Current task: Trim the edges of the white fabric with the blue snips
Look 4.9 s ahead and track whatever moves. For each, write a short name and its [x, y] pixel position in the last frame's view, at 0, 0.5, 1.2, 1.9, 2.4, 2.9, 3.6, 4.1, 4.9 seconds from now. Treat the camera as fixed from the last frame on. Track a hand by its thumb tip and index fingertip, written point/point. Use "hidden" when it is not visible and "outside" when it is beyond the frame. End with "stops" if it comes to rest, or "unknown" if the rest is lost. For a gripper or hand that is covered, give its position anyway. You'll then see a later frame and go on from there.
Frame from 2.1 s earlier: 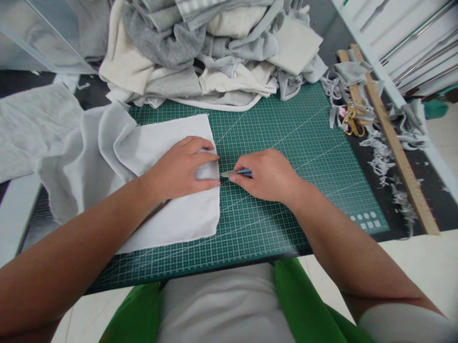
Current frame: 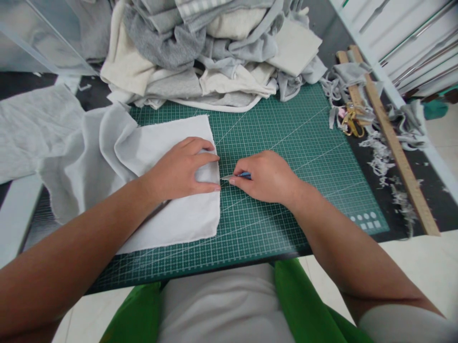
right hand: [230, 177]/[236, 178] [230, 182]/[236, 181] [229, 183]/[235, 182] [228, 181]/[236, 181] [228, 181]/[236, 182] [229, 179]/[237, 179] [230, 187]/[236, 185] stops

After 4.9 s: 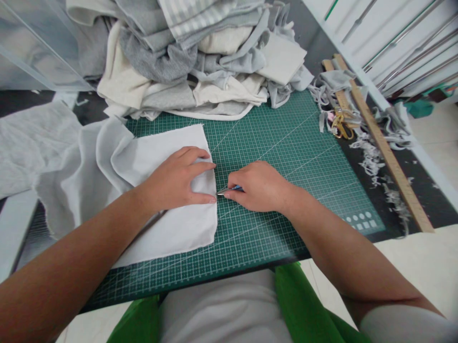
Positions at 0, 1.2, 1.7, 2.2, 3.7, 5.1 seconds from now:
blue thread snips: [231, 190] [232, 189] [230, 190] [232, 189] [236, 176] [237, 171]
white fabric piece: [134, 190] [133, 190] [133, 190] [133, 190] [130, 188] [124, 177]
left hand: [214, 201]/[217, 168] [214, 201]/[215, 167] [214, 201]/[216, 168] [215, 201]/[215, 168] [209, 208]/[215, 178] [196, 342]/[228, 322]
right hand: [225, 192]/[234, 192] [225, 193]/[233, 191] [225, 192]/[234, 191] [224, 189]/[233, 190] [228, 181]/[233, 176] [228, 175]/[233, 169]

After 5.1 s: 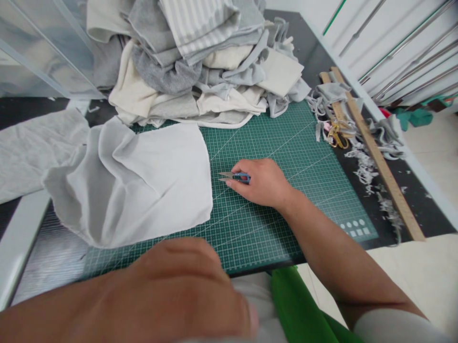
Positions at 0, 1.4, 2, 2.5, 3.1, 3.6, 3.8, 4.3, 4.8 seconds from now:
blue thread snips: [236, 176] [228, 190] [227, 192] [229, 190] [228, 195] stops
left hand: [194, 331]/[222, 314] [209, 201]/[210, 189] [209, 201]/[210, 188] [209, 202]/[211, 188] [210, 204]/[210, 188] [210, 206]/[211, 193] [212, 209]/[211, 194] stops
right hand: [228, 180]/[233, 175] [221, 193]/[229, 192] [221, 192]/[231, 194] [222, 195]/[229, 191] [222, 198]/[229, 197] stops

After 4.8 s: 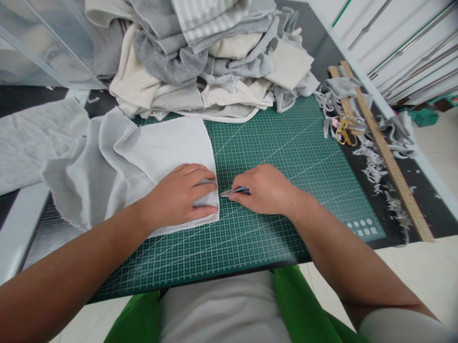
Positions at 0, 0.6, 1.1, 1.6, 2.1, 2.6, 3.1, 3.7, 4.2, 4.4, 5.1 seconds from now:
right hand: [228, 195]/[235, 194] [226, 197]/[234, 196] [229, 195]/[236, 196] [229, 201]/[236, 199] [228, 199]/[237, 198] [229, 204]/[235, 201] [230, 202]/[236, 201] [229, 203]/[238, 202] [229, 203]/[238, 202] [230, 204]/[239, 203] [229, 199]/[239, 200]

